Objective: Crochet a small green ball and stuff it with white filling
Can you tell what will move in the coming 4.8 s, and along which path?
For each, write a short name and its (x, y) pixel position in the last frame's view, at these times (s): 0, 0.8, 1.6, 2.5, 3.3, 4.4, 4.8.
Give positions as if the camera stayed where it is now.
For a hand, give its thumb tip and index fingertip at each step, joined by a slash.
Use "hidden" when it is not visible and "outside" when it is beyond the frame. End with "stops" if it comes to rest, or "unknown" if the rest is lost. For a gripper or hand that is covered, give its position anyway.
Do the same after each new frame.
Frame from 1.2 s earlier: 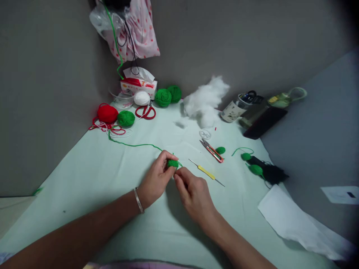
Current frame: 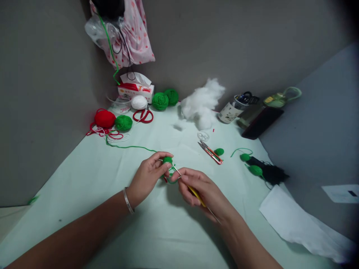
small green crocheted ball: (168, 161) (171, 162) (173, 167) (171, 164) (172, 167) stops
yellow-handled crochet hook: (195, 194) (189, 187) hidden (188, 170) (193, 183) (183, 180) (178, 183)
left hand: (173, 163)/(173, 158) (172, 165)/(179, 157) (177, 168)/(173, 168) (173, 169)/(175, 162) (176, 168)/(170, 164) (175, 170)/(170, 167) (171, 170)/(172, 164)
right hand: (179, 175)/(174, 182) (176, 173)/(170, 180) (178, 172)/(175, 183) (178, 171)/(181, 178) (183, 165)/(179, 174) (178, 174)/(178, 187) (174, 177)/(172, 188)

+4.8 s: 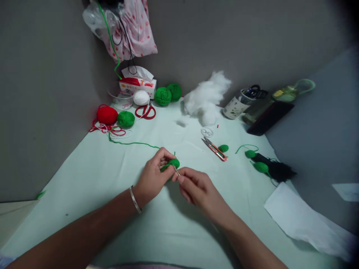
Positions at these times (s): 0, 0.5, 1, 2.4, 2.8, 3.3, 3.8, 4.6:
small green crocheted ball: (174, 164) (169, 152) (172, 153) (178, 163) (176, 161) (175, 161) (173, 163) (172, 164)
yellow-handled crochet hook: (183, 180) (198, 168) (209, 159) stops
left hand: (174, 166)/(176, 161) (172, 152)/(167, 148) (177, 158)/(177, 151) (178, 166)/(177, 162) (180, 165)/(176, 160) (180, 164)/(176, 158) (178, 167)/(174, 161) (176, 168)/(174, 161)
right hand: (178, 174)/(176, 184) (202, 159)/(201, 153) (187, 163)/(187, 178) (180, 166)/(189, 179) (181, 168)/(185, 179) (180, 169)/(185, 181) (178, 172)/(180, 182) (175, 171)/(179, 178)

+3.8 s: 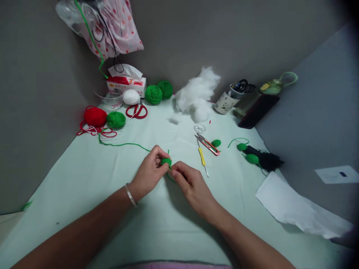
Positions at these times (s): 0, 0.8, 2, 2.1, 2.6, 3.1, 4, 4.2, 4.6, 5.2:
small green crocheted ball: (166, 162) (165, 163) (165, 166) (165, 168) (169, 176) (174, 169) (178, 176) (178, 174) (176, 175) (170, 170)
left hand: (171, 166)/(167, 160) (170, 167)/(166, 161) (171, 169)/(171, 165) (171, 169)/(169, 166) (177, 172)/(171, 171) (172, 162)/(174, 159) (175, 174)/(182, 175) (171, 174)/(184, 174) (173, 175)/(182, 168) (168, 174)/(177, 160)
right hand: (171, 171)/(173, 181) (168, 170)/(172, 177) (168, 172)/(173, 180) (169, 172)/(173, 180) (174, 169)/(178, 179) (182, 162)/(183, 171) (188, 166)/(189, 174) (187, 165)/(189, 175) (186, 166)/(187, 174) (177, 167)/(180, 177)

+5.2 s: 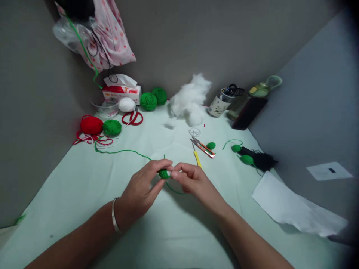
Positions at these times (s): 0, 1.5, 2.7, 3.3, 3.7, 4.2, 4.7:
small green crocheted ball: (164, 174) (154, 158) (161, 168) (163, 169) (165, 173) (164, 171) (149, 153)
yellow-handled crochet hook: (197, 159) (195, 154) (184, 198) (185, 193) (186, 199) (181, 201) (187, 168)
left hand: (163, 178)/(171, 164) (156, 157)/(160, 157) (160, 172)/(165, 168) (163, 173)/(167, 171) (166, 174)/(169, 179) (163, 173)/(168, 170) (153, 154)/(152, 149)
right hand: (170, 171)/(174, 181) (196, 156)/(196, 150) (165, 175)/(160, 189) (167, 174)/(166, 186) (169, 178)/(171, 193) (165, 182)/(167, 194) (181, 171)/(177, 170)

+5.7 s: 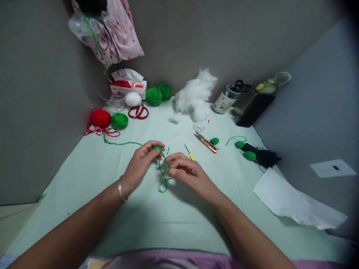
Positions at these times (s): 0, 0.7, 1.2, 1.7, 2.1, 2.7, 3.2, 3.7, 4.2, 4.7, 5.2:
small green crocheted ball: (157, 149) (152, 150) (168, 166) (158, 155) (156, 153) (164, 158) (167, 160) stops
yellow-handled crochet hook: (193, 158) (193, 158) (193, 158) (193, 158) (193, 158) (188, 161) (206, 152) (205, 157) (209, 155) (216, 156) (208, 148)
left hand: (161, 150)/(163, 147) (154, 148)/(155, 147) (173, 167)/(173, 165) (164, 151)/(164, 152) (162, 151)/(162, 152) (168, 153)/(170, 156) (171, 156)/(173, 159) (172, 156)/(172, 158) (174, 157)/(171, 158) stops
right hand: (168, 171)/(171, 177) (181, 174)/(175, 172) (177, 161)/(181, 167) (165, 168)/(160, 171) (162, 189)/(166, 197) (196, 167)/(190, 162) (198, 154)/(203, 154) (195, 159)/(197, 159) (195, 159)/(196, 159) (199, 159)/(202, 161) (203, 148)/(197, 147)

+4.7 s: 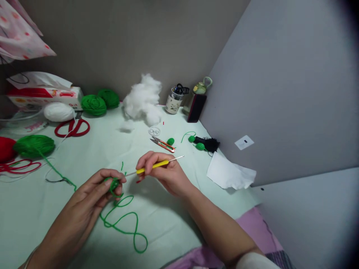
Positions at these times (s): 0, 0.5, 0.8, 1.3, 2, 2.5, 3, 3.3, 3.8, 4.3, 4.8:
small green crocheted ball: (113, 185) (112, 183) (115, 182) (103, 186) (101, 189) (100, 188) (93, 187) (97, 191) (103, 190) (105, 194) (102, 191)
yellow-handled crochet hook: (153, 167) (148, 158) (145, 160) (138, 160) (136, 160) (137, 158) (135, 159) (141, 163) (146, 166) (151, 167) (149, 168)
left hand: (119, 177)/(120, 178) (120, 176)/(121, 177) (118, 174)/(122, 178) (112, 175)/(111, 183) (109, 172)/(110, 186) (108, 172)/(108, 182) (103, 174)/(104, 182) (115, 178)/(113, 187) (117, 180)/(111, 186) (120, 185)/(120, 194) (108, 184)/(118, 179)
right hand: (143, 172)/(147, 173) (145, 159)/(143, 158) (142, 160)/(141, 160) (159, 144)/(159, 147) (159, 145)/(161, 148) (160, 147)/(161, 146) (160, 149)/(161, 147) (147, 159)/(143, 160) (147, 167)/(143, 169) (139, 173)/(135, 174) (140, 173)/(136, 175)

